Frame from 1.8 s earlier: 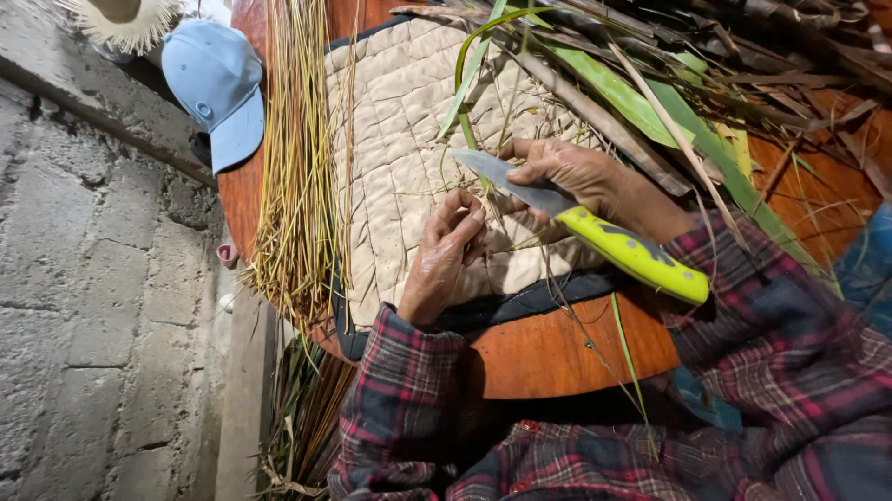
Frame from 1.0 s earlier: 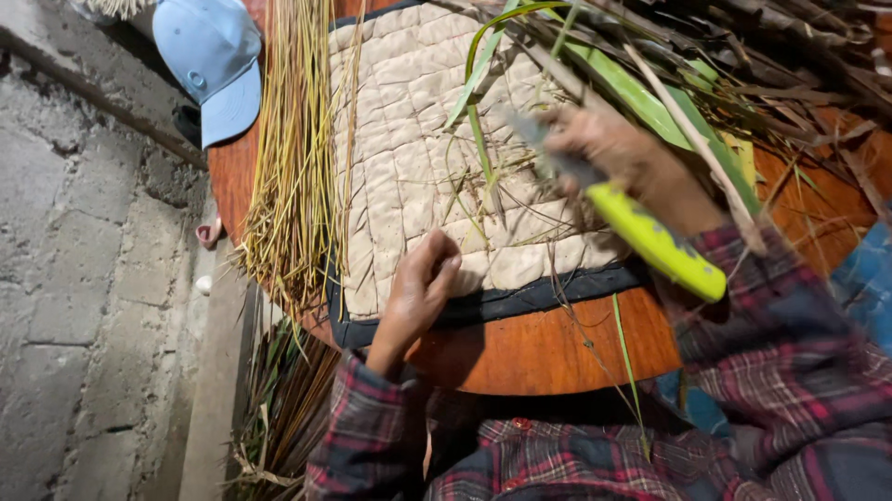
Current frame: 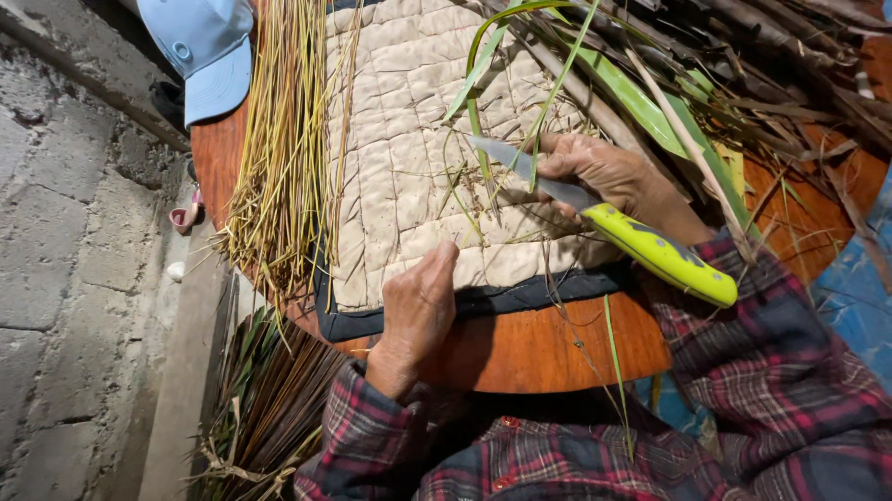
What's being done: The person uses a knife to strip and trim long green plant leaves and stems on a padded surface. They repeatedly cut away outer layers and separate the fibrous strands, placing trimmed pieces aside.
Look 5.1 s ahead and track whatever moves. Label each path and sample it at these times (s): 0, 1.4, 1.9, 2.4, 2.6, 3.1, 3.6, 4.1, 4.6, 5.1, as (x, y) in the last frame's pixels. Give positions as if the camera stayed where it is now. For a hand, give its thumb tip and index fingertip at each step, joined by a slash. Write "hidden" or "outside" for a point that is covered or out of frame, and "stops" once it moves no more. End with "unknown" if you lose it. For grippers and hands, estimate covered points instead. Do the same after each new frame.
knife with yellow-green handle: (599, 214) (593, 217) (605, 210) (671, 150) (681, 145) (604, 219) (651, 188) (618, 227) (577, 276) (587, 276)
long thin green leaf strip: (541, 122) (542, 129) (537, 134) (611, 84) (622, 76) (577, 126) (613, 97) (569, 133) (549, 157) (520, 119)
left hand: (448, 271)/(455, 260) (536, 143)/(541, 134) (522, 154)/(522, 159) (514, 172)/(508, 180) (516, 169)/(510, 175) (522, 171)/(528, 159) (492, 202)/(492, 206) (457, 229)/(461, 231) (463, 228)/(465, 232) (441, 223)/(440, 221)
right hand: (542, 167)/(525, 153) (542, 151)/(530, 134) (546, 157)/(533, 146) (633, 84)/(625, 72) (656, 75)/(643, 63) (544, 170)/(529, 157) (605, 110)/(593, 97) (556, 164)/(543, 148) (522, 236)/(509, 221) (526, 232)/(505, 201)

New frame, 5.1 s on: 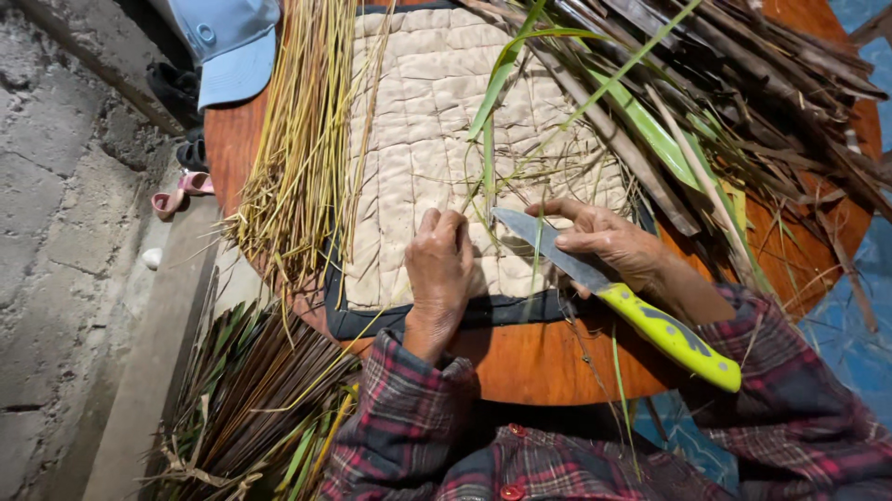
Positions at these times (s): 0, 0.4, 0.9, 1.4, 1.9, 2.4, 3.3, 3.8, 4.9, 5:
knife with yellow-green handle: (613, 294) (611, 294) (603, 296) (600, 301) (597, 301) (594, 293) (641, 246) (623, 260) stops
long thin green leaf strip: (557, 136) (560, 145) (575, 148) (558, 159) (564, 177) (566, 193) (602, 168) (591, 178) (572, 184) (575, 184)
left hand: (464, 230)/(463, 228) (473, 228)/(471, 230) (479, 231)/(475, 234) (473, 226)/(469, 227) (486, 232)/(485, 238) (503, 245)/(501, 253) (493, 279)/(493, 283) (454, 294)/(451, 285) (566, 201)/(562, 201) (562, 202)/(560, 203)
right hand: (557, 246)/(536, 214) (547, 244)/(517, 208) (545, 245)/(517, 207) (550, 252)/(527, 225) (548, 250)/(523, 214) (546, 238)/(527, 218) (592, 188)/(580, 176) (580, 197)/(573, 185) (582, 203)/(564, 190) (583, 205)/(562, 187)

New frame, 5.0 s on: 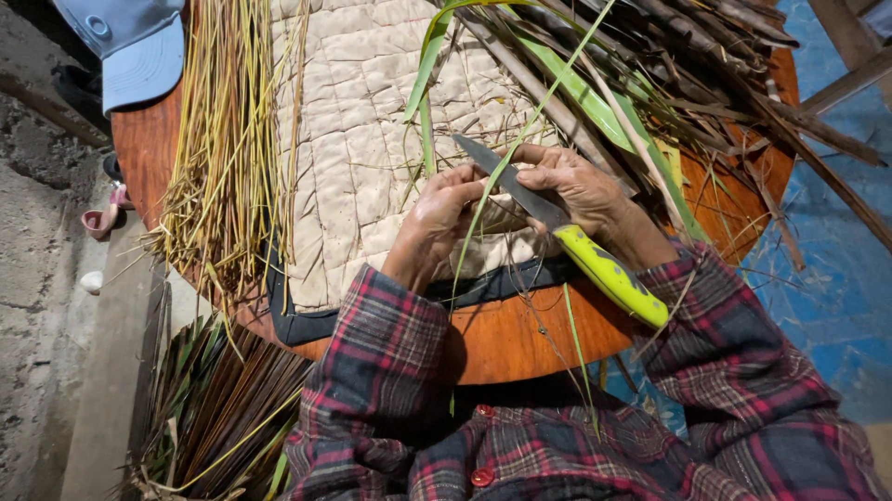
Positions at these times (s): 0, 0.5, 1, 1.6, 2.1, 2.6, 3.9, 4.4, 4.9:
knife with yellow-green handle: (564, 232) (573, 218) (580, 206) (556, 253) (551, 250) (567, 227) (586, 207) (565, 220) (564, 225)
long thin green leaf strip: (507, 159) (515, 152) (522, 141) (504, 137) (524, 146) (537, 139) (541, 142) (530, 151) (531, 144)
left hand: (498, 178)/(496, 180) (484, 207)/(484, 214) (433, 280)/(430, 292) (439, 174)/(441, 171) (470, 186)/(468, 180) (466, 198)/(466, 192) (388, 300)/(388, 309) (464, 239)/(465, 227) (529, 173)/(537, 171)
right hand: (516, 180)/(493, 164) (530, 161)/(517, 149) (539, 150)/(528, 141) (501, 206)/(486, 187) (503, 202)/(485, 175) (529, 168)/(514, 142) (558, 138)/(539, 136) (530, 159)/(520, 157) (524, 171)/(508, 156)

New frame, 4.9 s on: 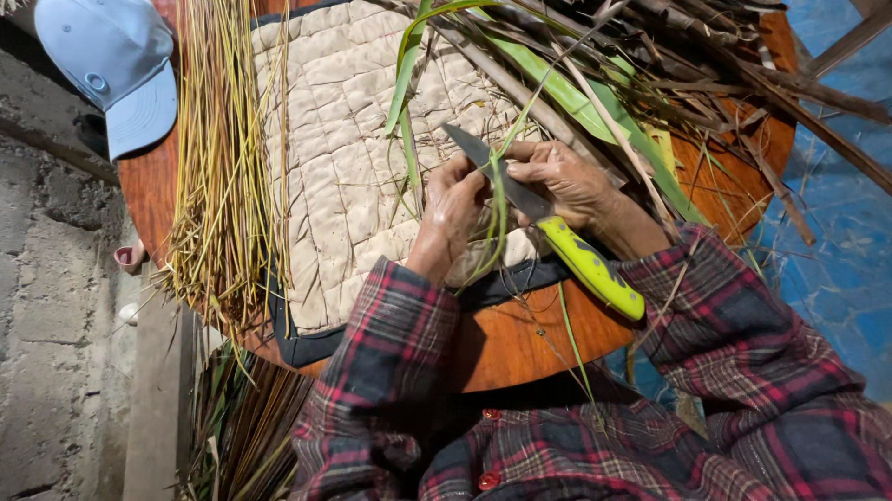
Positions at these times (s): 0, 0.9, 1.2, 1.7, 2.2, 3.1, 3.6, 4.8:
knife with yellow-green handle: (549, 224) (577, 178) (554, 216) (551, 221) (529, 240) (566, 197) (626, 137) (561, 165)
long thin green leaf strip: (505, 147) (547, 111) (531, 160) (514, 170) (492, 166) (519, 161) (541, 144) (522, 139)
left hand: (504, 177)/(512, 174) (470, 198)/(471, 199) (471, 196)/(472, 194) (464, 187)/(471, 194) (464, 189)/(467, 187) (476, 189)/(476, 200) (426, 204)/(422, 214) (418, 217)/(419, 219)
right hand: (502, 174)/(485, 161) (540, 129)/(536, 122) (510, 156)/(501, 145) (507, 169)/(494, 151) (492, 195)/(477, 175) (525, 137)/(520, 126) (611, 78)/(612, 76) (548, 107)/(541, 72)

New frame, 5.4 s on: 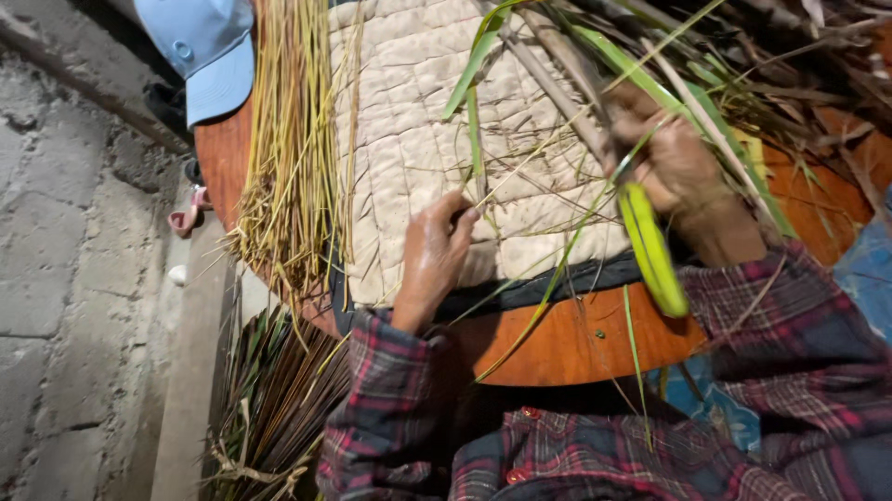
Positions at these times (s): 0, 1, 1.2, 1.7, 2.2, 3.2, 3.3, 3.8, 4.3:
knife with yellow-green handle: (630, 192) (615, 219) (594, 227) (578, 194) (588, 184) (569, 217) (575, 215) stops
long thin green leaf strip: (571, 122) (568, 129) (557, 127) (558, 102) (565, 118) (540, 115) (539, 115) (550, 114) (557, 120)
left hand: (478, 209)/(474, 222) (515, 195)/(520, 209) (549, 167)/(552, 183) (545, 153)/(541, 160) (548, 161)/(537, 173) (520, 148)/(519, 148) (519, 148)/(519, 148) (541, 158)/(542, 156) (552, 172)/(554, 162)
right hand: (617, 120)/(600, 91) (579, 150)/(574, 128) (554, 172)/(542, 152) (550, 142)/(545, 128) (569, 131)/(568, 118) (546, 168)/(534, 153) (555, 164)/(540, 154) (553, 164)/(535, 129) (548, 168)/(533, 139)

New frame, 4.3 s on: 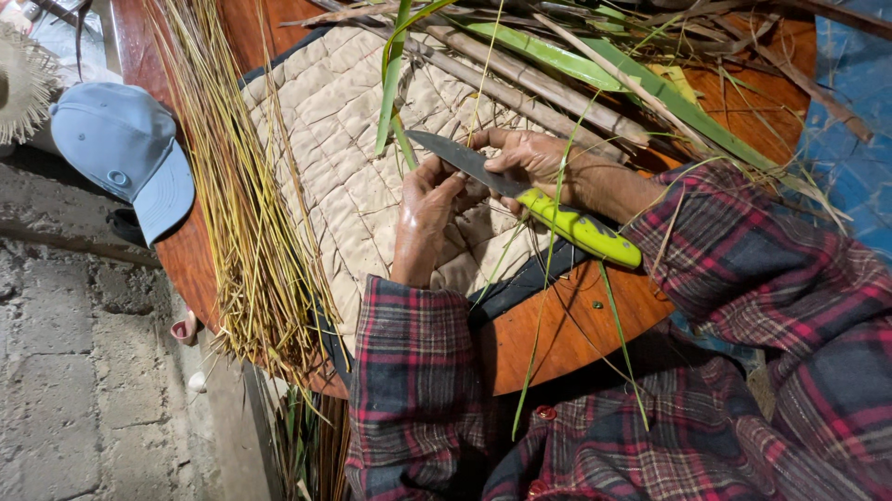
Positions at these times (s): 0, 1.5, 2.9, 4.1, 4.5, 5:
knife with yellow-green handle: (528, 196) (535, 174) (543, 165) (535, 176) (545, 156) (528, 199)
long thin green leaf strip: (474, 122) (483, 133) (492, 124) (489, 137) (499, 135) (472, 159)
left hand: (484, 173)/(483, 164) (478, 181)/(474, 181) (479, 183)/(477, 189) (480, 184)/(477, 187) (486, 183)/(482, 195) (474, 179)/(473, 176)
right hand: (486, 167)/(463, 146) (498, 138)/(480, 121) (505, 127)/(491, 114) (496, 138)/(485, 131) (513, 113)/(495, 109) (487, 167)/(467, 151)

